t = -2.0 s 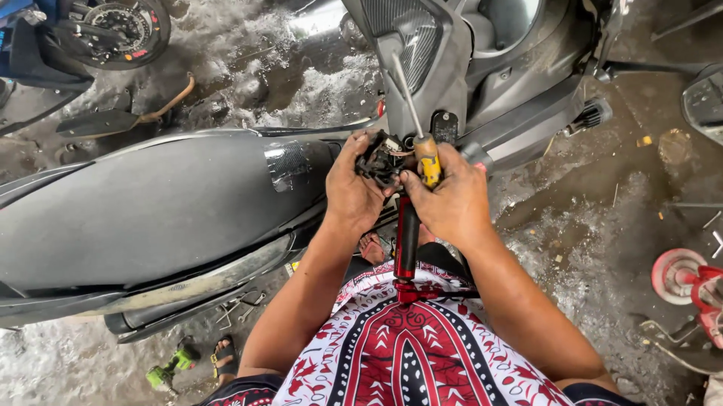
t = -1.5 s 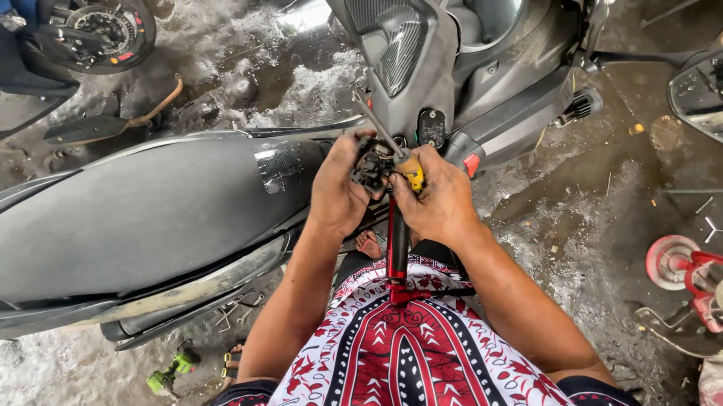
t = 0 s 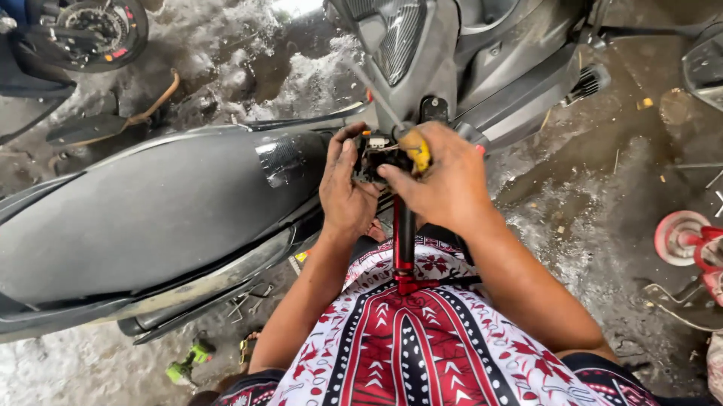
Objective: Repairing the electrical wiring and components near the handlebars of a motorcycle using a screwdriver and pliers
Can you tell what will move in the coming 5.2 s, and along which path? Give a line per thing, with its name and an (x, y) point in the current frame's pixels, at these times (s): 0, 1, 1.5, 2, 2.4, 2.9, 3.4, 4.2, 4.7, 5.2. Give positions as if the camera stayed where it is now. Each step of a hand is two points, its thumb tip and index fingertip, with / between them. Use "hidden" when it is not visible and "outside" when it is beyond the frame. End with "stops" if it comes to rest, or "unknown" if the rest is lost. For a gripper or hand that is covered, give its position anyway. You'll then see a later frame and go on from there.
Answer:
yellow-handled screwdriver: (403, 131) (446, 148) (501, 138) (491, 136) (486, 143) (485, 159) (460, 196) (459, 192) (434, 180) (434, 201)
small wired switch with orange button: (367, 134) (432, 176) (456, 159) (444, 163) (443, 168) (441, 189) (416, 200) (421, 204) (412, 207) (412, 206)
left hand: (349, 143)/(362, 130) (400, 190)/(393, 169) (436, 184)/(435, 164) (422, 183)/(424, 170) (417, 185)/(420, 173) (407, 201)/(409, 186) (411, 208)/(406, 201) (417, 212)/(411, 202) (409, 214)/(408, 201) (413, 210)/(413, 200)
right hand: (387, 169)/(404, 148) (424, 189)/(429, 168) (460, 169)/(464, 146) (454, 173)/(457, 151) (451, 182)/(456, 158) (445, 196)/(454, 187) (424, 209)/(433, 203) (425, 212)/(438, 205) (412, 214)/(422, 194) (417, 211)/(427, 200)

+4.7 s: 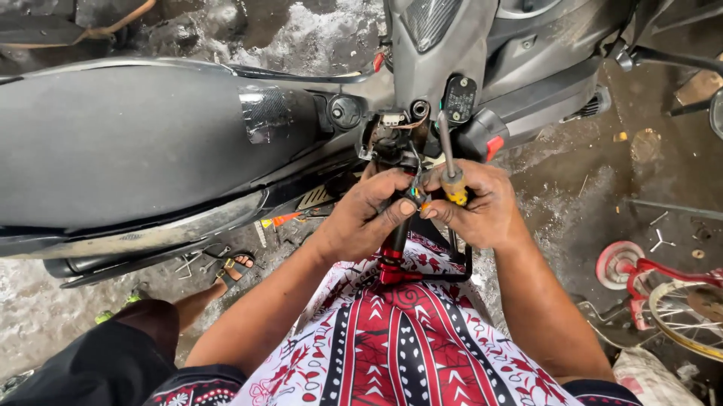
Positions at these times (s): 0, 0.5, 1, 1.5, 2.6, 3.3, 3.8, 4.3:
yellow-handled screwdriver: (452, 173) (450, 197) (550, 167) (540, 236) hidden hidden (364, 161) (364, 161)
green-handled needle-nose pliers: hidden hidden hidden hidden hidden (292, 253) (286, 249) (279, 244)
small wired switch with orange button: (418, 197) (421, 196) (432, 186) hidden hidden hidden hidden hidden
left hand: (413, 204)/(414, 189) (421, 201)/(421, 189) (361, 196)/(362, 186) (259, 241)/(259, 240) (289, 223)/(290, 222) (279, 264)/(281, 262) (302, 240)/(300, 232) (290, 245)/(279, 238)
right hand: (417, 205)/(431, 185) (426, 202)/(438, 192) (514, 176)/(521, 164) (518, 227)/(529, 238) (393, 176)/(399, 168) unknown

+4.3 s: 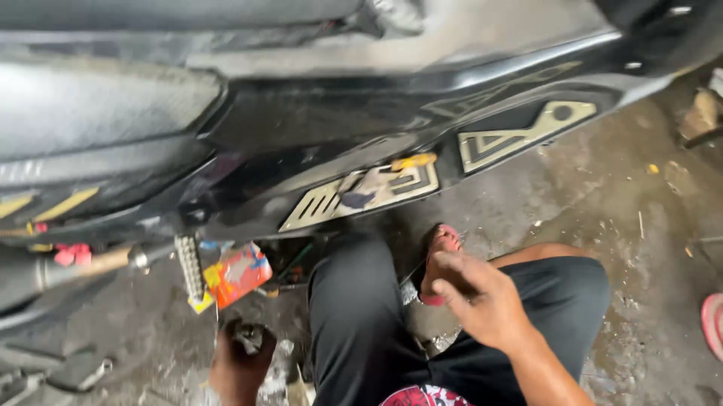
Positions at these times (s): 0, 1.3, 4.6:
green-handled needle-nose pliers: (246, 336) (515, 233) (464, 189)
crumpled black and beige sandpaper: (367, 189) (451, 216) (475, 196)
left hand: (271, 340)/(243, 327) (485, 216)/(474, 219) (465, 196)/(469, 189)
right hand: (435, 288)/(436, 262) (479, 240)/(475, 224) (484, 176)/(485, 175)

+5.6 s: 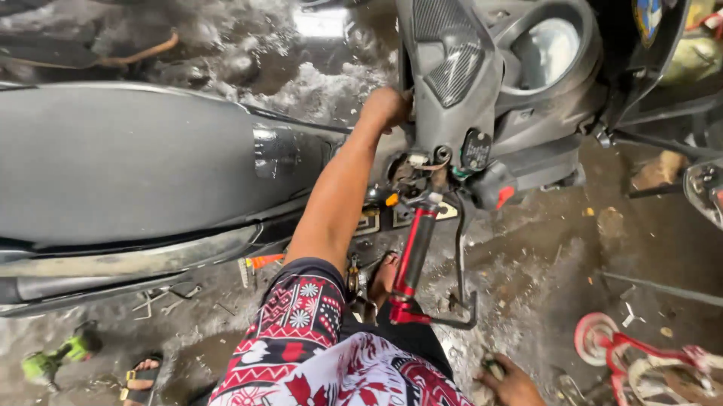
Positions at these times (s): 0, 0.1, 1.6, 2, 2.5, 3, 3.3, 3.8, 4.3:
green-handled needle-nose pliers: (493, 368) (517, 349) (564, 358) (604, 305) (553, 268) (573, 273) (578, 289) (549, 276) (553, 278)
small wired switch with orange button: (391, 200) (391, 200) (391, 200) (387, 205) (383, 212) (397, 227) (410, 228) (411, 231) (417, 231)
crumpled black and beige sandpaper: hidden hidden (540, 401) (594, 345) (554, 317) (581, 324) (583, 342) (562, 325) (563, 320)
left hand: (412, 89)/(396, 111) (406, 114)/(396, 103) (465, 396)/(477, 324) (397, 213)/(385, 190) (385, 194)/(391, 190) (407, 218)/(406, 213) (414, 213)/(419, 218) (416, 213)/(425, 206) (418, 220)/(428, 206)
right hand: (477, 372)/(485, 358) (504, 364)/(504, 355) (654, 401)/(681, 371) (697, 337)/(694, 304) (639, 294)/(690, 305) (672, 315)/outside (692, 344)/outside (666, 330)/(714, 312) (689, 331)/(697, 297)

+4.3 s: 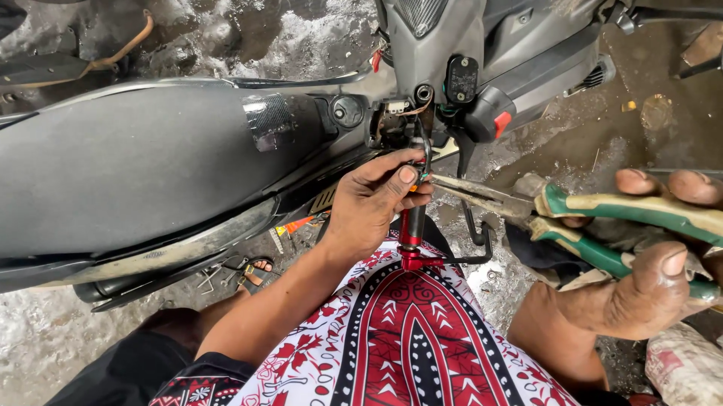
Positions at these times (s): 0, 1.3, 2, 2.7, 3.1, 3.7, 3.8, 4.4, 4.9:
green-handled needle-nose pliers: (542, 214) (524, 203) (527, 198) (524, 197) (527, 193) (520, 202) (519, 210) (522, 204) (525, 206)
crumpled black and beige sandpaper: (554, 255) (553, 241) (554, 237) (552, 232) (555, 231) (551, 236) (547, 246) (552, 238) (552, 241)
right hand: (677, 251)/(693, 212) (626, 225)/(717, 189) (624, 213)/(709, 182) (614, 208)/(697, 192) (617, 210)/(712, 167) (607, 228)/(704, 203) (602, 233)/(700, 215) (604, 225)/(704, 201) (609, 226)/(708, 205)

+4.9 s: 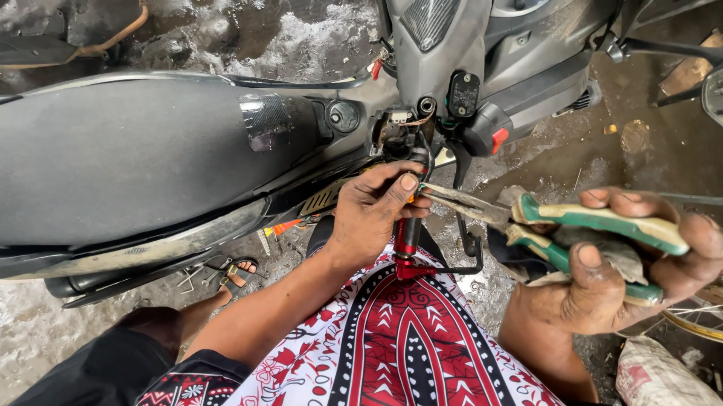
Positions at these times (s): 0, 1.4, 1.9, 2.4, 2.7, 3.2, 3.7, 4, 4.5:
green-handled needle-nose pliers: (520, 221) (524, 230) (521, 231) (522, 234) (520, 231) (518, 238) (519, 242) (517, 242) (525, 239)
crumpled black and beige sandpaper: (544, 257) (543, 266) (537, 269) (538, 269) (537, 267) (530, 272) (525, 278) (527, 277) (535, 277)
right hand: (599, 245)/(691, 231) (608, 256)/(692, 251) (601, 260)/(688, 261) (601, 257)/(689, 260) (604, 250)/(687, 259) (600, 262)/(679, 275) (601, 271)/(682, 276) (597, 269)/(681, 285) (609, 273)/(703, 275)

